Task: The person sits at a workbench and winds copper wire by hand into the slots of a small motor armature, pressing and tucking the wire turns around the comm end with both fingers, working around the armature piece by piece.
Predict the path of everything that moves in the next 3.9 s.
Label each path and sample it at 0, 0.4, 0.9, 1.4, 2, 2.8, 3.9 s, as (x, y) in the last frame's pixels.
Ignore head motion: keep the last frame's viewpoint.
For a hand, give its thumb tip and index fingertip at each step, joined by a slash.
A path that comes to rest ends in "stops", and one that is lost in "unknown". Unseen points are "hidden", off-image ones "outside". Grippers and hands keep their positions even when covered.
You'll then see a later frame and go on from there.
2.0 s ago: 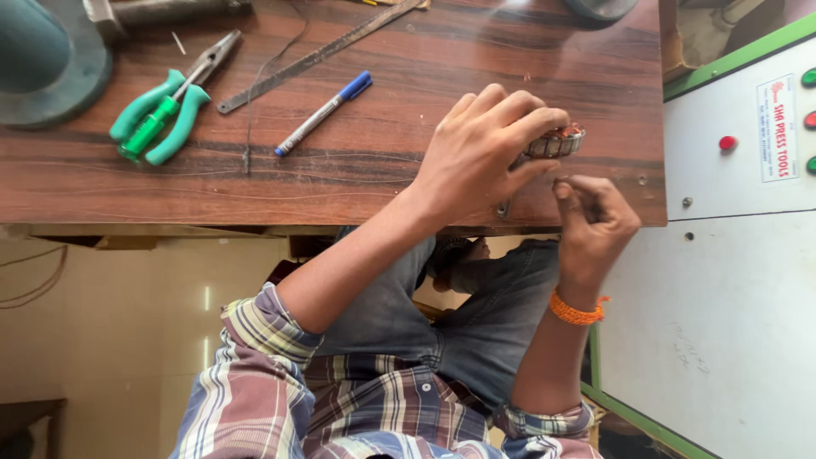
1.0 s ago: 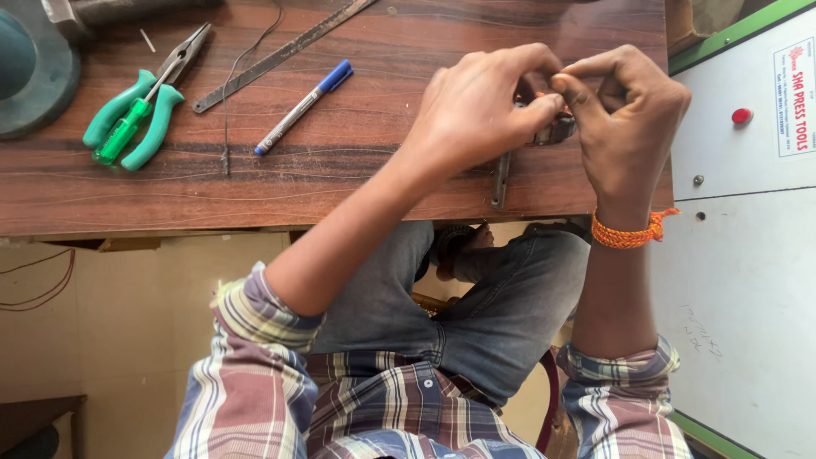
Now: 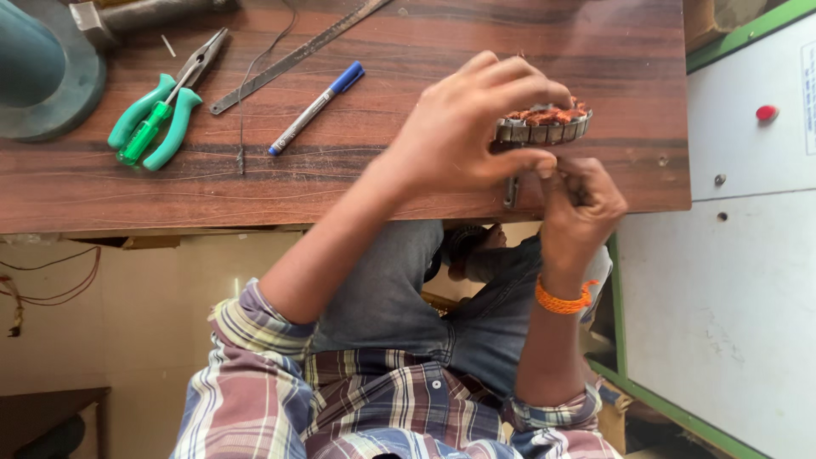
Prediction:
thin copper wire strand: (563, 141) (593, 137) (555, 91) (550, 130) (545, 168) (557, 93) (532, 158)
left hand: (538, 155)/(554, 98) (547, 155)/(551, 105) (551, 150)/(534, 101) (528, 107)/(546, 92) (537, 155)/(549, 102) (552, 148)/(553, 100) (524, 115)/(540, 87)
right hand: (544, 158)/(552, 168) (601, 132)/(617, 136) (567, 84)/(574, 82) (544, 122)/(560, 127) (544, 171)/(547, 170) (572, 85)/(579, 88) (537, 166)/(540, 171)

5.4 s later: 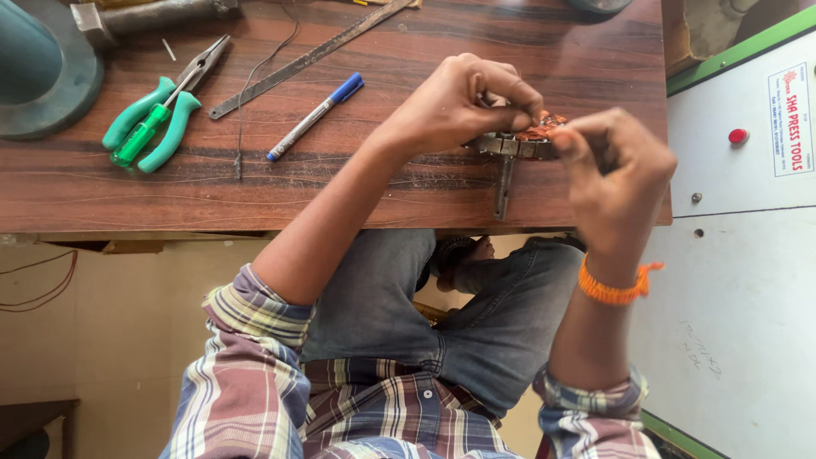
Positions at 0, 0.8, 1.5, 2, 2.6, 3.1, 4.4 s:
thin copper wire strand: hidden (495, 159) (571, 164) (564, 112) (558, 94) (561, 87) (555, 165)
left hand: (530, 124)/(544, 111) (501, 125)/(515, 114) (541, 168)/(535, 123) (545, 165)/(545, 117) (555, 110)/(554, 101) (553, 87)/(557, 90) (536, 168)/(539, 123)
right hand: (552, 126)/(565, 135) (495, 166)/(501, 162) (591, 164)/(602, 168) (579, 112)/(583, 110) (558, 91)/(575, 93) (575, 82)/(581, 85) (564, 170)/(573, 168)

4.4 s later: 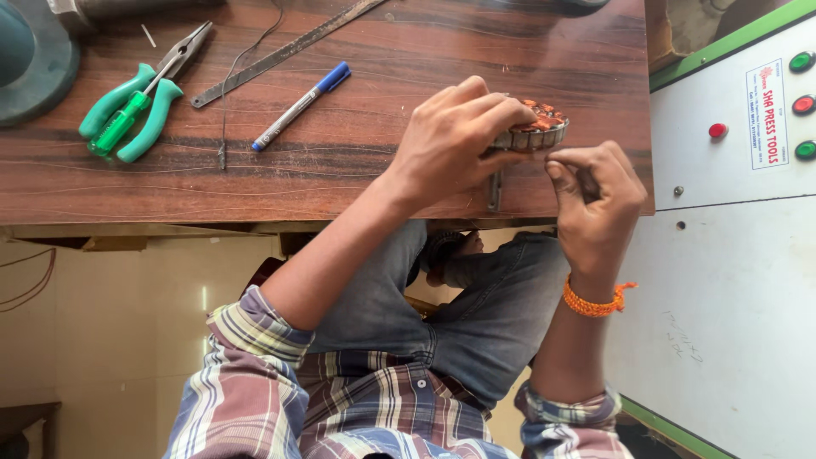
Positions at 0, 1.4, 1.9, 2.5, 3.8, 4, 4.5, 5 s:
motor armature with copper coils and shaft: (518, 133) (503, 134) (499, 129) (510, 133) (509, 133) (501, 126) (509, 129) (514, 134)
thin copper wire strand: (541, 156) hidden (492, 142) (519, 169) hidden hidden (495, 167) (569, 155)
left hand: (522, 159)/(525, 114) (521, 113)/(523, 99) (496, 117)/(510, 107) (511, 163)/(532, 111) (525, 111)/(538, 99) (491, 118)/(504, 108) (510, 132)/(523, 102) (515, 158)/(531, 111)
right hand: (550, 161)/(558, 159) (540, 117)/(556, 126) (488, 151)/(499, 157) (531, 175)/(535, 175) (545, 98)/(563, 105) (502, 149)/(517, 154) (493, 180)/(496, 185) (600, 157)/(611, 165)

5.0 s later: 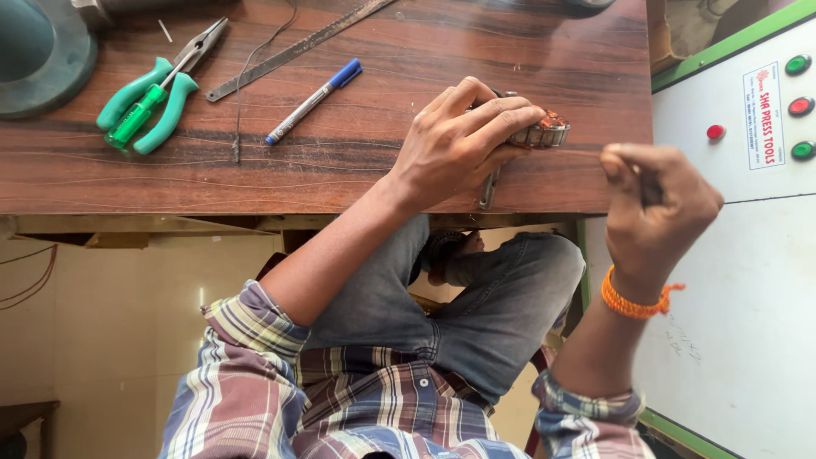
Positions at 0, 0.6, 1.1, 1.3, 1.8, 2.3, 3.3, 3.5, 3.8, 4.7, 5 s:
thin copper wire strand: (574, 152) (549, 93) (541, 126) (538, 138) (531, 166) (546, 113) (558, 162) (563, 156) (566, 120) (576, 117) (549, 104)
left hand: (522, 154)/(539, 108) (545, 147)/(536, 108) (514, 104)/(530, 94) (504, 109)/(518, 101) (528, 159)/(548, 107) (514, 159)/(538, 111) (515, 159)/(537, 110) (519, 159)/(536, 110) (516, 158)/(538, 110) stops
right hand: (604, 153)/(615, 161) (551, 70)/(562, 72) (544, 120)/(557, 132) (507, 152)/(517, 161) (544, 167)/(551, 170) (556, 107)/(563, 107) (586, 160)/(596, 168) (592, 153)/(603, 162) (578, 109)/(589, 117) (590, 108)/(601, 115) (560, 93)/(569, 91)

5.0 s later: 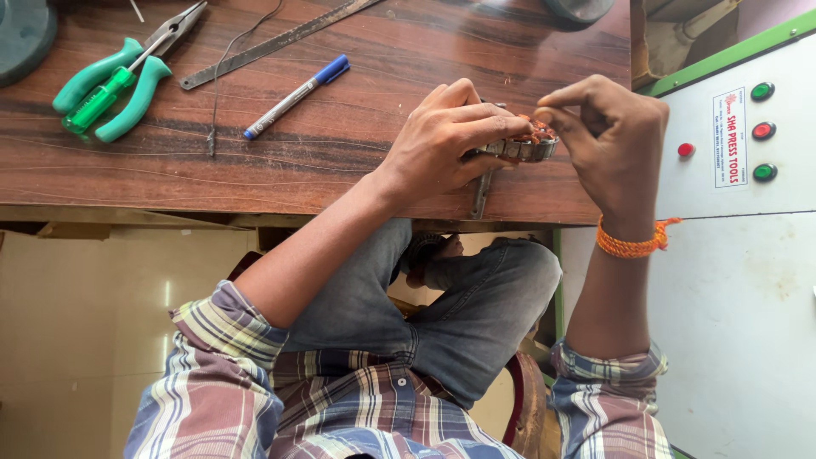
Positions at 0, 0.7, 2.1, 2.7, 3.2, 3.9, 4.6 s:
thin copper wire strand: (534, 115) hidden (550, 140) (539, 111) (523, 120) (538, 127) (553, 135)
left hand: (504, 170)/(529, 122) (520, 122)/(536, 114) (519, 171)/(534, 124) (528, 163)/(532, 122) (517, 120)/(525, 111) (512, 158)/(531, 114) (523, 171)/(534, 127)
right hand: (545, 105)/(554, 103) (541, 128)/(551, 124) (558, 135)/(571, 144) (545, 100)/(553, 101) (529, 110)/(546, 116) (506, 189)/(511, 195) (562, 124)/(578, 131)

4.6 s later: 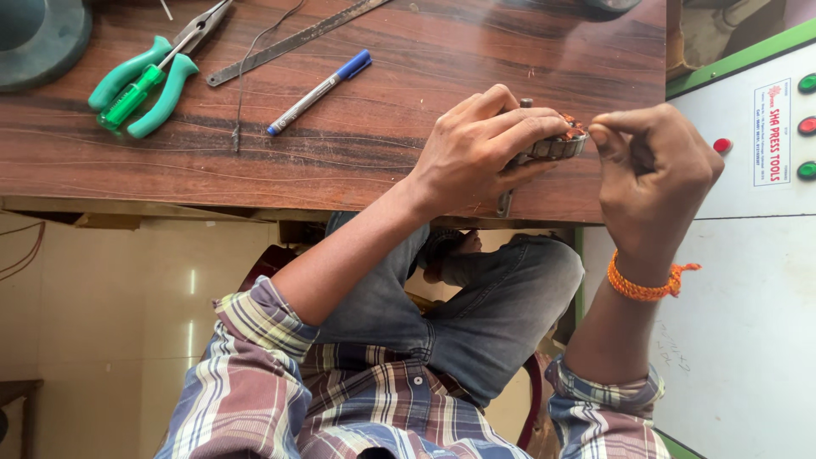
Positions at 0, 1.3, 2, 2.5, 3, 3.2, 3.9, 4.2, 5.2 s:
thin copper wire strand: (583, 131) hidden (519, 164) (571, 182) (567, 124) (553, 117) (518, 153) (505, 166) (560, 124)
left hand: (549, 168)/(562, 122) (524, 114)/(543, 106) (521, 114)/(544, 108) (541, 170)/(560, 120) (520, 170)/(543, 122) (528, 171)/(549, 120) (517, 123)/(532, 112) (520, 122)/(538, 111) (539, 169)/(557, 120)
right hand: (593, 119)/(609, 127) (550, 138)/(564, 142) (516, 175)/(523, 176) (590, 183)/(598, 188) (574, 110)/(587, 115) (561, 104)/(570, 111) (539, 151)/(550, 157) (503, 176)/(507, 183) (572, 120)/(582, 125)

